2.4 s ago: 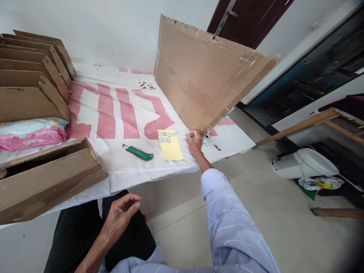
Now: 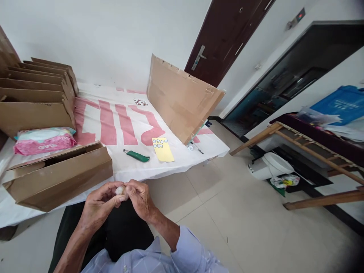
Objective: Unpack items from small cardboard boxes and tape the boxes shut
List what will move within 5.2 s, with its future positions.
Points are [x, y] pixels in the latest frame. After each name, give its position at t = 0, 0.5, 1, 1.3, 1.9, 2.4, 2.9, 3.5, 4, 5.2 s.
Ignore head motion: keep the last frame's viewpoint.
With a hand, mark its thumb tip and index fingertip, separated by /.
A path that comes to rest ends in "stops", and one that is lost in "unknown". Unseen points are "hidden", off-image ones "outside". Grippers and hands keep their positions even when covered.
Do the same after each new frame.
small open cardboard box: [60, 178] [60, 178] [60, 178] [60, 178] [73, 165] [76, 162] [83, 168] [79, 172] [85, 169] [110, 144]
green and white carton: hidden hidden hidden hidden [54, 177] [54, 177] [54, 177] [66, 181] [50, 176] [74, 190]
crumpled ball of clear tape: [121, 191] [149, 170] [179, 141] [175, 137] stops
left hand: [126, 195]/[124, 187] [138, 182]/[137, 170] [22, 201]/[19, 190] [8, 177]/[20, 176] [49, 183]/[33, 150] [60, 176]/[50, 153] [27, 188]/[21, 157] [35, 204]/[16, 166] [56, 200]/[16, 161] [88, 190]/[86, 158]
right hand: [126, 185]/[124, 197] [149, 168]/[147, 169] [177, 139]/[176, 142] [173, 133]/[171, 132] [107, 166]/[105, 173] [99, 156]/[106, 152] [107, 163]/[109, 163] [93, 182]/[86, 176] [86, 176]/[79, 170] [99, 179]/[90, 170]

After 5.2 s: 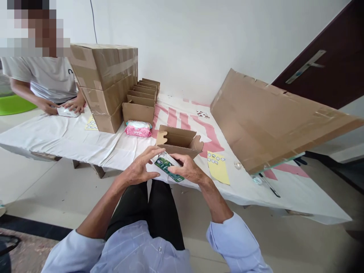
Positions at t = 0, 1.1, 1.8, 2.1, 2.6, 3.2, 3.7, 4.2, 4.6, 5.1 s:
small open cardboard box: [179, 143] [179, 143] [179, 143] [179, 143] [179, 143] [174, 147] [181, 153] [176, 148] [181, 147] [186, 145]
green and white carton: [169, 167] [132, 143] [132, 125] [133, 115] [126, 152] [140, 169] [138, 163] [147, 157] [139, 161] [139, 161]
small blue-edged white sticker: hidden hidden hidden hidden hidden hidden [158, 147] [155, 154] [163, 151] [173, 150]
left hand: [158, 172]/[166, 149] [131, 149]/[125, 140] [131, 132]/[124, 120] [131, 124]/[122, 109] [123, 154]/[121, 144] [136, 171]/[136, 162] [135, 165]/[134, 157] [149, 163]/[148, 143] [167, 165]/[164, 137] [179, 167]/[173, 136]
right hand: [168, 168]/[162, 159] [142, 145]/[144, 135] [142, 126]/[145, 117] [142, 118]/[144, 108] [155, 152]/[156, 138] [186, 157]/[180, 159] [195, 166]/[188, 163] [188, 153]/[187, 154] [197, 154]/[195, 146] [178, 151]/[175, 152]

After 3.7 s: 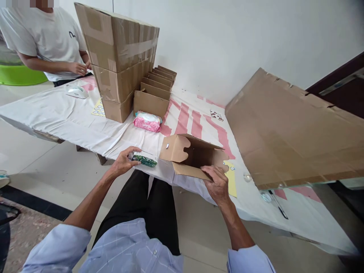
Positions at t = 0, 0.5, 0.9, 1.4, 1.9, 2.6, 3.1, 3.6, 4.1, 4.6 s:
small open cardboard box: [192, 157] [187, 151] [193, 150] [200, 150] [203, 150] [194, 148] [184, 148] stops
green and white carton: [144, 159] [153, 154] [144, 158] stops
small blue-edged white sticker: [167, 146] [163, 153] [172, 151] [186, 154] [216, 165] [260, 182] [236, 175] [230, 174] stops
left hand: [140, 162]/[140, 153] [155, 162]/[157, 139] [175, 168]/[175, 136] [188, 173]/[187, 137] [190, 174]/[189, 137] [175, 157]/[179, 132] [168, 157]/[169, 134] [161, 159]/[159, 131] [158, 158]/[152, 132] [156, 158]/[152, 132]
right hand: [205, 174]/[198, 170] [200, 159]/[199, 159] [211, 162]/[210, 153] [191, 156]/[188, 156] [190, 152]/[188, 156] [263, 166]/[259, 168] [236, 173]/[233, 174] [231, 173]/[228, 174] [230, 174]/[226, 176] [228, 176]/[223, 178]

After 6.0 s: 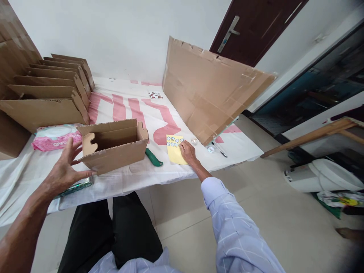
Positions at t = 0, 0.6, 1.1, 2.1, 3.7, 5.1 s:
left hand: [99, 169]/[74, 134] [101, 166]/[78, 133] [101, 166]/[77, 132] [96, 169]/[71, 135] [75, 180]/[48, 147] [70, 189]/[62, 171]
right hand: [181, 145]/[178, 148] [181, 144]/[179, 147] [181, 146]/[178, 148] [180, 146]/[176, 148] [186, 148]/[185, 139] [171, 158]/[170, 152]

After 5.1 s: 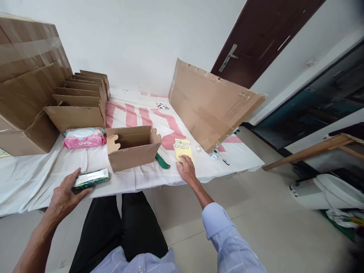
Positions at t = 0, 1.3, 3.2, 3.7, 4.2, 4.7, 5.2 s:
small open cardboard box: [133, 148] [134, 145] [125, 150] [128, 138] [73, 139] [73, 143] [71, 143]
left hand: [89, 183]/[83, 167] [89, 184]/[83, 167] [108, 167]/[104, 165] [109, 156]/[105, 148] [61, 156]/[47, 156] [88, 155]/[82, 167] [87, 157]/[82, 168]
right hand: [177, 162]/[176, 157] [144, 155]/[145, 144] [136, 168]/[149, 132] [138, 153]/[149, 128] [91, 152]/[104, 122] [99, 159]/[103, 141] [106, 173]/[109, 165]

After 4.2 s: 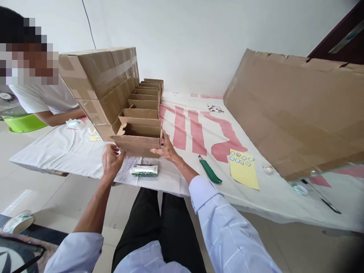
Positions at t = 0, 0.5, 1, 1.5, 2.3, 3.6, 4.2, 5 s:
small open cardboard box: [138, 137] [137, 140] [136, 140] [136, 141] [138, 128] [143, 117] stops
green and white carton: [144, 171] [144, 171] [144, 171] [144, 171] [144, 171] [144, 171] [147, 139] [146, 134]
left hand: [127, 149]/[120, 147] [143, 152]/[138, 160] [143, 153]/[138, 161] [143, 154]/[139, 160] [143, 141]/[139, 148] unknown
right hand: [148, 150]/[160, 125] [151, 157]/[156, 142] [155, 171]/[157, 164] [213, 172]/[213, 170] [214, 172]/[216, 167] stops

